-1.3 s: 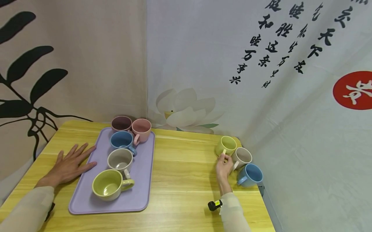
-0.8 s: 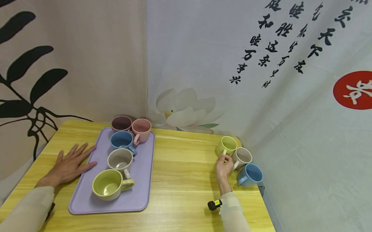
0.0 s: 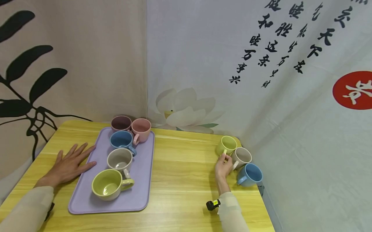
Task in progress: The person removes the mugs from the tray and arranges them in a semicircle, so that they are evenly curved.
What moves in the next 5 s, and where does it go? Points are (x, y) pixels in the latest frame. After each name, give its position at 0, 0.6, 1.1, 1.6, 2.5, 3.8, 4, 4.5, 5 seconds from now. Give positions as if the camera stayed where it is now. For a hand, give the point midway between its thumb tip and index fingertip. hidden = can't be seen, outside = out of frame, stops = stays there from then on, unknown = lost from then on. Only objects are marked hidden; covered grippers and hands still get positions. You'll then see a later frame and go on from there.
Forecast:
right hand: (220, 154) (218, 153) (219, 153) (204, 153) (158, 166) (128, 188) (126, 190) (124, 191) (124, 193)

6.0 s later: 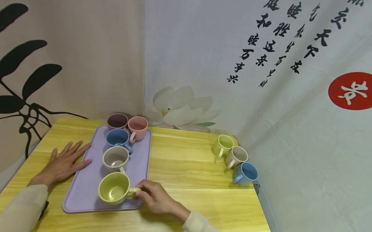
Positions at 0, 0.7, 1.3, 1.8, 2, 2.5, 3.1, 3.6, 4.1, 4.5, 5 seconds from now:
yellow-green mug: (115, 188) (136, 180) (156, 166) (176, 150) (183, 146) (193, 140) (204, 138) (207, 138) stops
right hand: (132, 193) (150, 187) (167, 177) (184, 162) (188, 158) (195, 153) (203, 149) (206, 147) stops

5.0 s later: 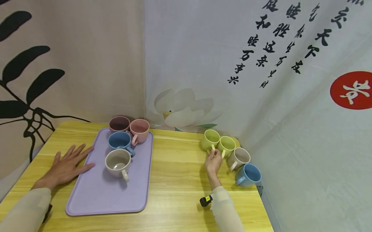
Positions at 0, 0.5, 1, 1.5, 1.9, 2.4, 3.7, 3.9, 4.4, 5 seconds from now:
right hand: (209, 149) (208, 148) (207, 147) (209, 150) (196, 152) (167, 159) (122, 176) stops

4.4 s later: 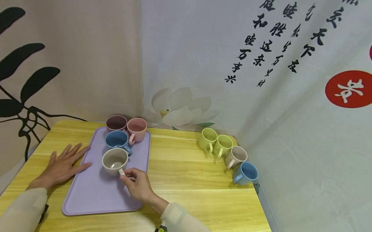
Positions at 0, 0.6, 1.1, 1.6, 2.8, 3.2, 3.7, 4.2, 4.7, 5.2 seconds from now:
light grey mug: (115, 161) (115, 162) (117, 165) (120, 164) (153, 152) (166, 148) (178, 144) (186, 140) (190, 139) (191, 138)
right hand: (118, 176) (119, 177) (122, 178) (126, 179) (155, 168) (167, 163) (177, 158) (185, 153) (189, 150) (190, 149)

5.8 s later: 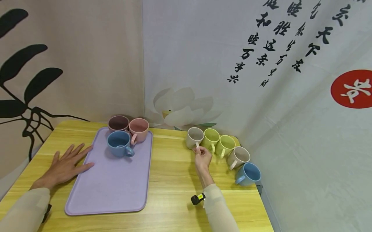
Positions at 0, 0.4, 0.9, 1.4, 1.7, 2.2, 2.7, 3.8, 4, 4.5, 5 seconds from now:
right hand: (192, 148) (192, 147) (193, 147) (192, 145) (193, 145) (194, 145) (188, 144) (142, 150) (137, 151) (127, 152) (124, 153)

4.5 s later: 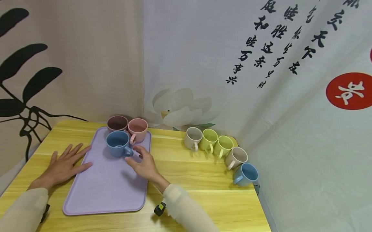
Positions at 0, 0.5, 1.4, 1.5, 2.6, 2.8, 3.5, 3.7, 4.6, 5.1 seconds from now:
blue mug: (118, 144) (118, 143) (119, 147) (119, 147) (128, 153) (131, 154) (148, 150) (153, 148) (172, 143) (176, 142)
right hand: (126, 152) (123, 153) (124, 154) (124, 155) (136, 160) (139, 160) (156, 158) (160, 157) (176, 151) (179, 149)

